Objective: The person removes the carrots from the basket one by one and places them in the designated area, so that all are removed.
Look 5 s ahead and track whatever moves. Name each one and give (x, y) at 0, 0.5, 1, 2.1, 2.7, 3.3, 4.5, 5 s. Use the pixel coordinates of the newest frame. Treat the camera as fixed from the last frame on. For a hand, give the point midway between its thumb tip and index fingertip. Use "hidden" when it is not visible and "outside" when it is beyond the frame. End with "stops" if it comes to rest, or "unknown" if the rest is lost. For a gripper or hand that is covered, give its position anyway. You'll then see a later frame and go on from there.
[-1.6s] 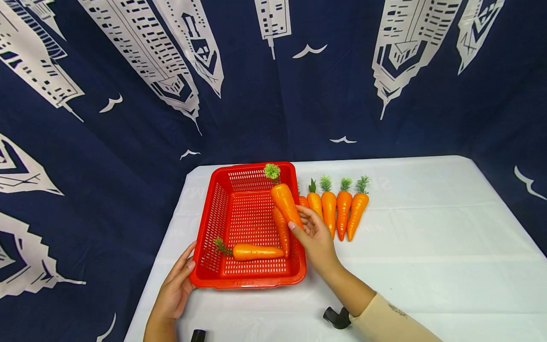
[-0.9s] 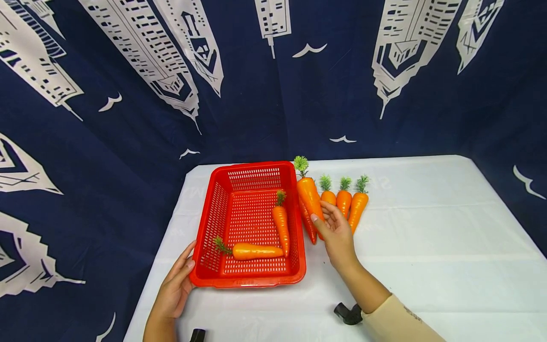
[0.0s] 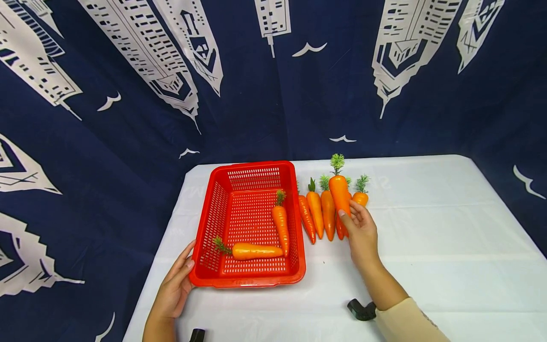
orange toy carrot with bushy green top: (341, 198) (356, 198) (368, 200) (374, 209) (374, 211) stops
right hand: (350, 206) (364, 206) (375, 206) (382, 213) (383, 215) (385, 214) stops

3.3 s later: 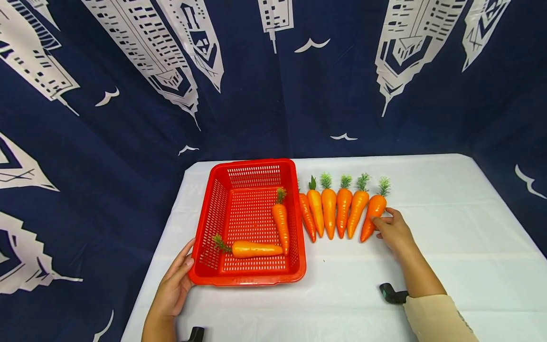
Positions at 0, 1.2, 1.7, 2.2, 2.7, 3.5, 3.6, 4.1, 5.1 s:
right hand: (386, 213) (390, 212) (389, 213) (395, 212) (387, 205) (363, 205) (358, 207) (343, 213) (315, 234)

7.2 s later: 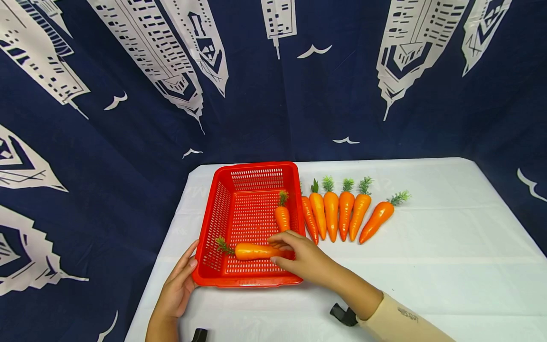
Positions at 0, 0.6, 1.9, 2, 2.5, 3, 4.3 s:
yellow-orange toy carrot with long green top: (256, 252) (256, 252) (254, 254) (253, 256) (250, 264) (250, 267) (244, 269)
right hand: (275, 251) (263, 254) (252, 259) (253, 259) (251, 262) (252, 265) (252, 271)

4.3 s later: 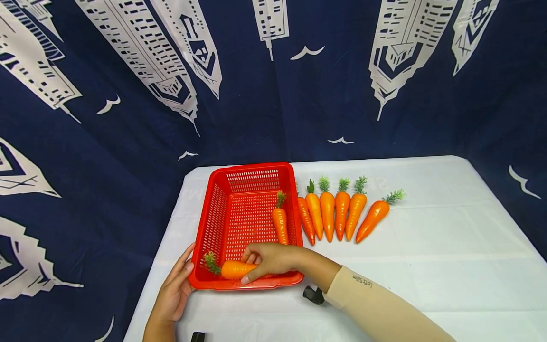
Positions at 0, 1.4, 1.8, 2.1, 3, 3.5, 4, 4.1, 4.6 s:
yellow-orange toy carrot with long green top: (241, 271) (239, 253) (241, 247) (243, 242) (254, 224) (267, 212) (277, 207) (281, 207) (300, 205)
right hand: (249, 273) (247, 255) (249, 248) (250, 244) (261, 225) (274, 213) (285, 209) (288, 208) (308, 204)

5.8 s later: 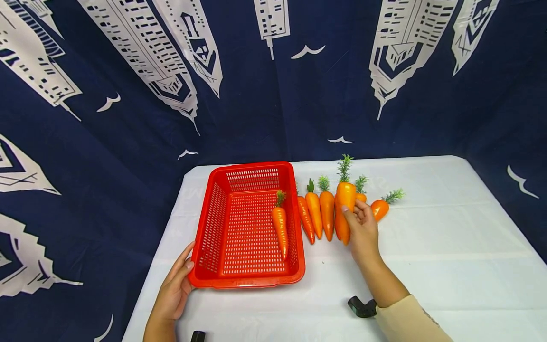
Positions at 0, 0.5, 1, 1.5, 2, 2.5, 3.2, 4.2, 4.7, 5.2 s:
yellow-orange toy carrot with long green top: (344, 204) (366, 206) (385, 212) (389, 219) stops
right hand: (353, 202) (374, 204) (393, 209) (398, 217) (399, 217) (397, 216) (398, 215) (396, 205) (371, 204) (347, 208)

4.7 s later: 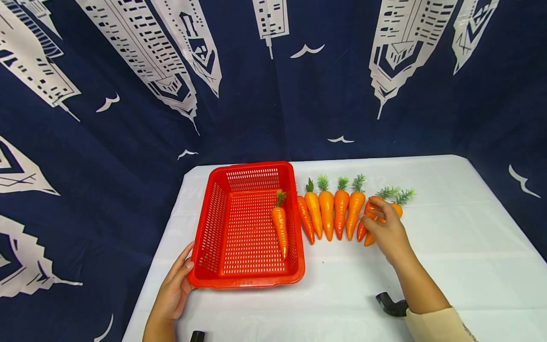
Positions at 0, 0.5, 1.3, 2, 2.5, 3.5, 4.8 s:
orange toy carrot with short green top: (279, 227) (279, 227) (279, 227) (279, 227) (279, 227) (280, 225) (268, 248)
right hand: (371, 204) (347, 208) (314, 217) (294, 215) (283, 215) (268, 213) (256, 235)

